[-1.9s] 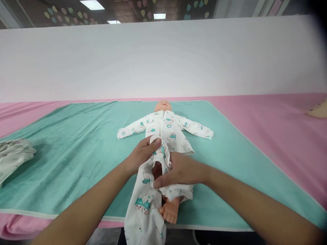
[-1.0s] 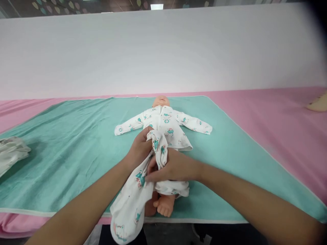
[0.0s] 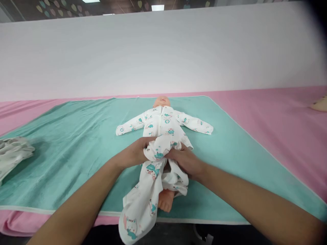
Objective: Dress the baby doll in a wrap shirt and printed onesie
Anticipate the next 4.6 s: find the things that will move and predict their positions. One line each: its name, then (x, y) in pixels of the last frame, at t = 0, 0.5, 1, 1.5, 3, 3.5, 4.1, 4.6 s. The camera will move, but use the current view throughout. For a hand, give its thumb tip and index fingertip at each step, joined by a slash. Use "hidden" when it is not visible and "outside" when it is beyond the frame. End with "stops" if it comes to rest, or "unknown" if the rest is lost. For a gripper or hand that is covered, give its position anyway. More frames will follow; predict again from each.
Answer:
white printed baby pants: (152, 178) (154, 170) (168, 170) (166, 172) (173, 170) (147, 189) (137, 205) (138, 199)
left hand: (162, 159)/(164, 154) (155, 151)/(158, 143) (157, 154)/(164, 148) (162, 163)/(171, 149) (155, 154)/(166, 135) (152, 210)/(150, 190) (131, 226)/(134, 219) (143, 214)/(142, 198)
right hand: (161, 152)/(156, 149) (160, 174)/(151, 161) (164, 157)/(156, 149) (165, 161)/(157, 153) (161, 172)/(157, 158) (159, 184)/(157, 174) (150, 199)/(154, 180) (148, 190)/(158, 181)

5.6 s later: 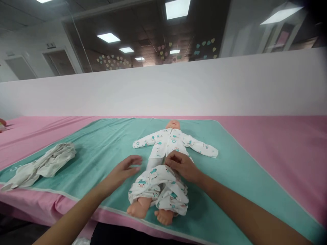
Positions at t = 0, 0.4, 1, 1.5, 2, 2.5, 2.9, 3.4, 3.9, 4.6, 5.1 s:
white printed baby pants: (160, 186) (161, 187) (161, 187) (161, 187) (161, 187) (161, 187) (161, 187) (161, 187) (167, 191) (168, 192) (171, 184)
left hand: (140, 167)/(143, 159) (163, 153)/(167, 141) (138, 144)/(138, 143) (147, 141)/(145, 138) (143, 141)/(142, 144) (141, 144)/(141, 138) (143, 143)/(144, 138) (151, 144)/(154, 142) (163, 165)/(164, 168) (163, 164)/(165, 168) (165, 162)/(155, 167)
right hand: (168, 161)/(168, 163) (169, 160)/(169, 147) (210, 137)/(215, 144) (190, 146)/(193, 143) (204, 142)/(206, 145) (197, 151)/(200, 143) (198, 142)/(199, 137) (187, 148)/(185, 148) (175, 179)/(174, 180) (175, 180)/(171, 179) (180, 155)/(177, 147)

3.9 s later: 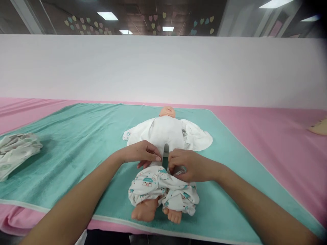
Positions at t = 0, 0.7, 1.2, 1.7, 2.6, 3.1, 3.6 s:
white printed baby pants: (163, 186) (164, 188) (167, 179) (169, 181) (168, 171) (170, 162) (170, 166)
left hand: (160, 160)/(161, 163) (161, 160)/(161, 163) (162, 157)/(150, 164) (163, 166)/(155, 164) (154, 139)/(159, 133) (154, 127)/(157, 126) (158, 132)/(156, 133)
right hand: (175, 176)/(173, 177) (174, 177)/(170, 176) (179, 147)/(175, 138) (179, 148)/(178, 132) (178, 144)/(175, 134) (177, 125)/(177, 127) (178, 129)/(178, 121)

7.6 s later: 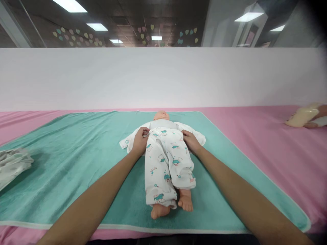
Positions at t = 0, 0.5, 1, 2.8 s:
left hand: (151, 135)/(150, 132) (153, 131)/(153, 132) (151, 126)/(151, 129) unknown
right hand: (181, 138)/(181, 138) (176, 135)/(177, 136) (173, 128)/(175, 131) (177, 137)/(178, 135)

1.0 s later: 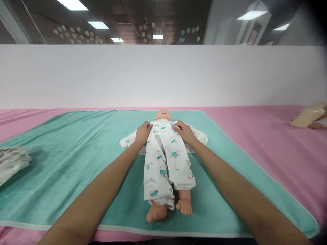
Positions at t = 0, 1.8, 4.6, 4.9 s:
right hand: (174, 127)/(177, 130) (179, 136)/(179, 134) unknown

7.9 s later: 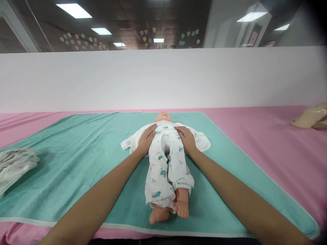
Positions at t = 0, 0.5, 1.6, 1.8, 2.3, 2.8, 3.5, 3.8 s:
left hand: (155, 132)/(158, 126) (158, 133)/(162, 126) (170, 124)/(168, 125) (167, 122)/(165, 123) (165, 121)/(166, 121) (168, 123)/(166, 124) stops

